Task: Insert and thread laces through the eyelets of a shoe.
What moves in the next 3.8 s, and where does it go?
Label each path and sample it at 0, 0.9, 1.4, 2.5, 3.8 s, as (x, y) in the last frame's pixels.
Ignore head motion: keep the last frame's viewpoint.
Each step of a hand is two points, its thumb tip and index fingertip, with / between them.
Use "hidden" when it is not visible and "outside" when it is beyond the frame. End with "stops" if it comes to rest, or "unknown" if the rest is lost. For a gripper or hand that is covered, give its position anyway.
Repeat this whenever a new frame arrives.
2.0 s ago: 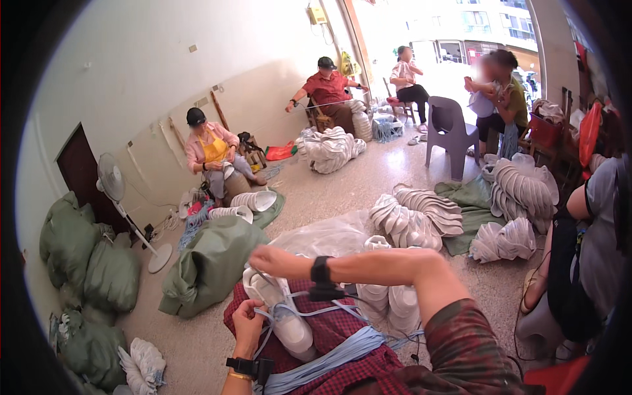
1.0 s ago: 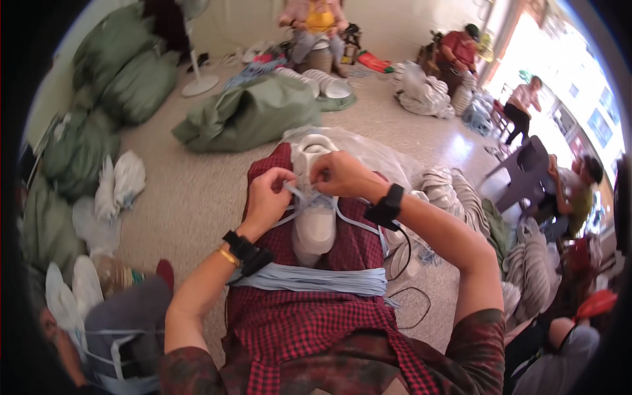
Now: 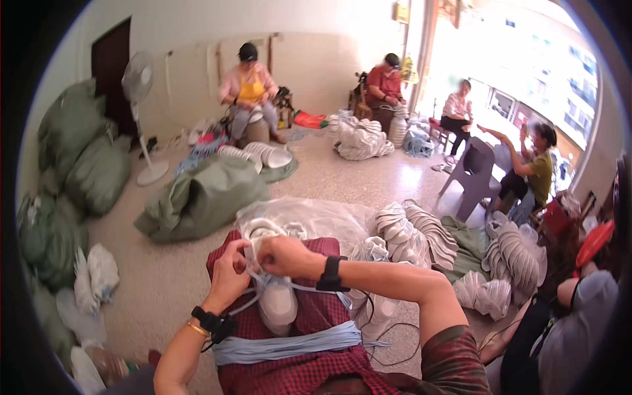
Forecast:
light blue shoelace: (269, 280) (274, 276) (270, 276) (277, 266) (276, 261)
left hand: (253, 268)/(248, 250) (264, 244)/(263, 241) (257, 261)/(267, 247) (214, 271)/(219, 251) (254, 264)/(251, 252)
right hand: (268, 266)/(265, 264) (263, 248)/(264, 243) (258, 259)/(258, 252) (326, 241)/(316, 232) (310, 265)/(302, 262)

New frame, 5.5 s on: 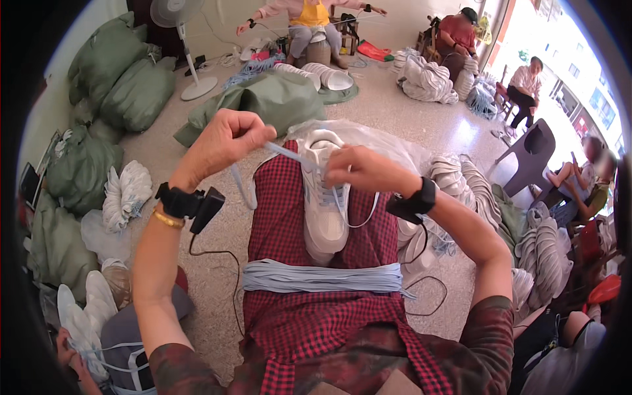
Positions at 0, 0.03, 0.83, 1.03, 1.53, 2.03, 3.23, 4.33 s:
light blue shoelace: (324, 183) (323, 181) (338, 191) (329, 188) stops
left hand: (271, 139)/(257, 150) (270, 138)/(259, 148) (333, 196)/(337, 191) (315, 170)/(321, 173) (97, 168)/(102, 165) (119, 213)/(123, 208) (279, 173)/(286, 175) (279, 175)/(285, 176)
right hand: (332, 178)/(332, 178) (337, 170)/(338, 178) (527, 157)/(523, 153) (520, 166)/(517, 160) (519, 187)/(519, 184) (504, 166)/(502, 162) (348, 174)/(348, 176) (335, 179)/(337, 175)

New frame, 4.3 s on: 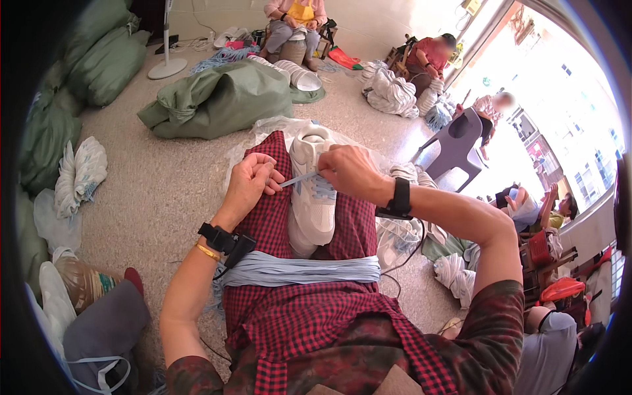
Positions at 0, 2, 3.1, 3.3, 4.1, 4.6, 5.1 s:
light blue shoelace: (319, 182) (305, 180) (312, 184) (313, 183) (312, 185) (318, 185) (321, 186)
left hand: (272, 161)/(276, 164) (139, 163)/(139, 177) (302, 166)/(303, 163) (297, 165)/(298, 163) (301, 171)/(303, 166) (310, 173)/(314, 162) (311, 173)/(306, 163)
right hand: (326, 172)/(328, 169) (353, 159)/(347, 150) (321, 149)/(315, 149) (323, 149)/(316, 151) (326, 147)/(319, 154) (329, 147)/(321, 153) (335, 168)/(331, 157)

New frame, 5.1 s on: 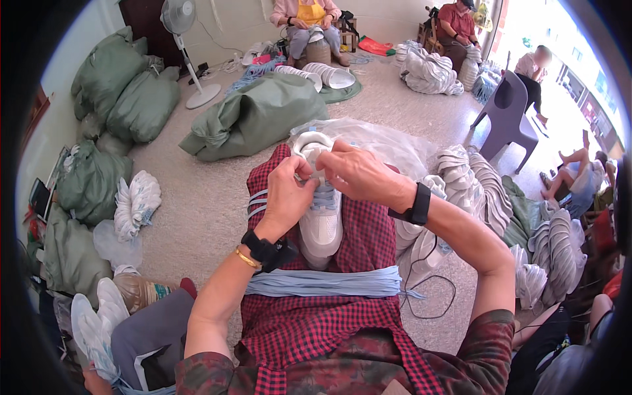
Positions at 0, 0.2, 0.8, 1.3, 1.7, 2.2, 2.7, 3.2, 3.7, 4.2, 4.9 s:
light blue shoelace: (324, 196) (325, 199) (325, 197) (330, 187) (328, 185) (324, 186) (322, 189) (319, 215) (324, 195) stops
left hand: (315, 182)/(306, 175) (316, 178)/(308, 172) (319, 178)/(312, 173) (306, 181)/(302, 176) (291, 170)/(287, 171) (295, 184)/(288, 177) (171, 169)/(175, 162) (61, 188)/(59, 180) (164, 167)/(160, 155) (290, 178)/(291, 175) (292, 180)/(292, 179)
right hand: (334, 175)/(326, 165) (328, 178)/(322, 168) (323, 174)/(317, 165) (479, 150)/(471, 139) (495, 185)/(494, 181) (358, 177)/(365, 178) (450, 184)/(452, 177) (572, 167)/(570, 160) (402, 173)/(400, 169) (349, 176)/(348, 173) (349, 176)/(350, 172)

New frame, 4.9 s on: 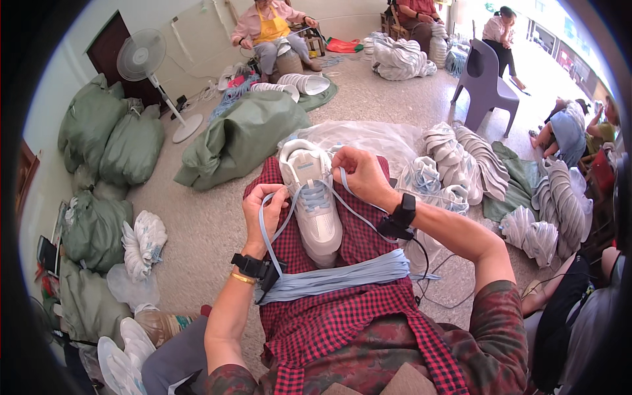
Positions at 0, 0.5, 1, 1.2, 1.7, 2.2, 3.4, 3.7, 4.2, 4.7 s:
left hand: (284, 189)/(284, 188) (286, 188)/(286, 189) (290, 187)/(289, 185) (292, 186)/(289, 183) (298, 190)/(301, 176) (288, 187)/(289, 180) (287, 52)/(292, 63) (222, 22)/(230, 23) (204, 186)/(208, 188) (278, 187)/(279, 173)
right hand: (336, 174)/(336, 170) (334, 176)/(324, 167) (340, 177)/(336, 173) (337, 167)/(334, 172) (333, 176)/(333, 171) (318, 170)/(317, 166) (298, 41)/(291, 50) (292, 139)/(288, 148) (399, 119)/(390, 133) (338, 161)/(330, 154)

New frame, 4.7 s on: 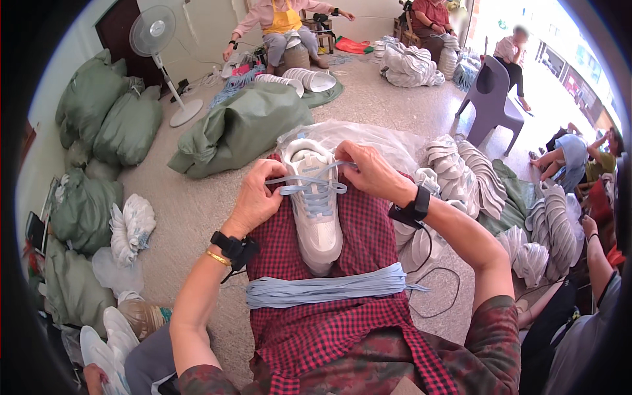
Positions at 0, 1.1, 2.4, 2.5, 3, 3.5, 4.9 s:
left hand: (281, 185)/(284, 171) (121, 187)/(124, 176) (287, 184)/(287, 178) (287, 185)/(287, 179) (292, 183)/(291, 178) (297, 182)/(304, 170) (306, 171)/(301, 174)
right hand: (347, 165)/(340, 157) (505, 115)/(502, 109) (342, 175)/(343, 170) (341, 174)/(340, 169) (342, 178)/(334, 166) (348, 166)/(336, 172) (310, 101)/(313, 121)

